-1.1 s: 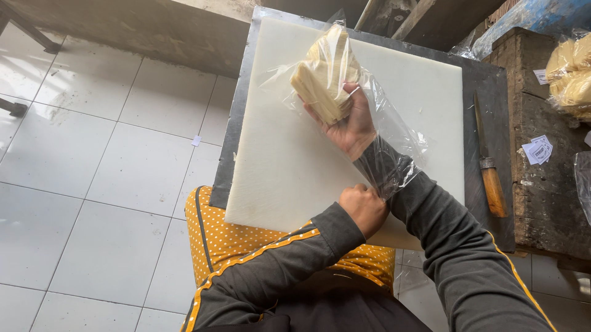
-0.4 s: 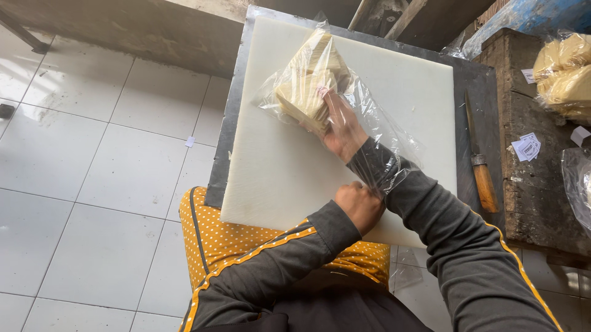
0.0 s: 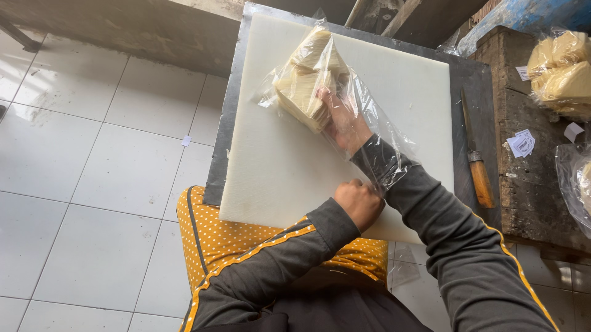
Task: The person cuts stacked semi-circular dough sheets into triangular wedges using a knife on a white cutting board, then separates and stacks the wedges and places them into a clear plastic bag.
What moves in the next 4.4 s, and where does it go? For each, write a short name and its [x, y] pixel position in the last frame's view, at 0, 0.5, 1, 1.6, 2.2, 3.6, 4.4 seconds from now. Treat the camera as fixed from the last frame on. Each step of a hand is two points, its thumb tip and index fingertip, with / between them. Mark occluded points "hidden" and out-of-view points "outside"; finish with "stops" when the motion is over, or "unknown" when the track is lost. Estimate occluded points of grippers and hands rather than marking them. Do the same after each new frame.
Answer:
clear plastic bag: [340, 113] [340, 112] [339, 114] [354, 123] [348, 108] [331, 112] [407, 134]
stack of triangular dough wedges: [301, 98] [299, 96] [298, 99] [305, 105] [305, 99] [302, 122] [414, 165]
stack of triangular dough wedges: [318, 53] [318, 53] [318, 53] [318, 53] [318, 53] [316, 72] [423, 94]
left hand: [372, 201]/[367, 202] [374, 203]/[368, 205] [370, 204]/[365, 207] [363, 229]/[366, 230] [309, 125]/[308, 124] [300, 80]/[296, 81] [407, 116]/[392, 115]
right hand: [323, 91]/[325, 88] [320, 89]/[321, 84] [325, 96]/[329, 98] [413, 177]/[422, 159] [319, 124]/[342, 91] [331, 120]/[342, 92] [407, 126]/[375, 111]

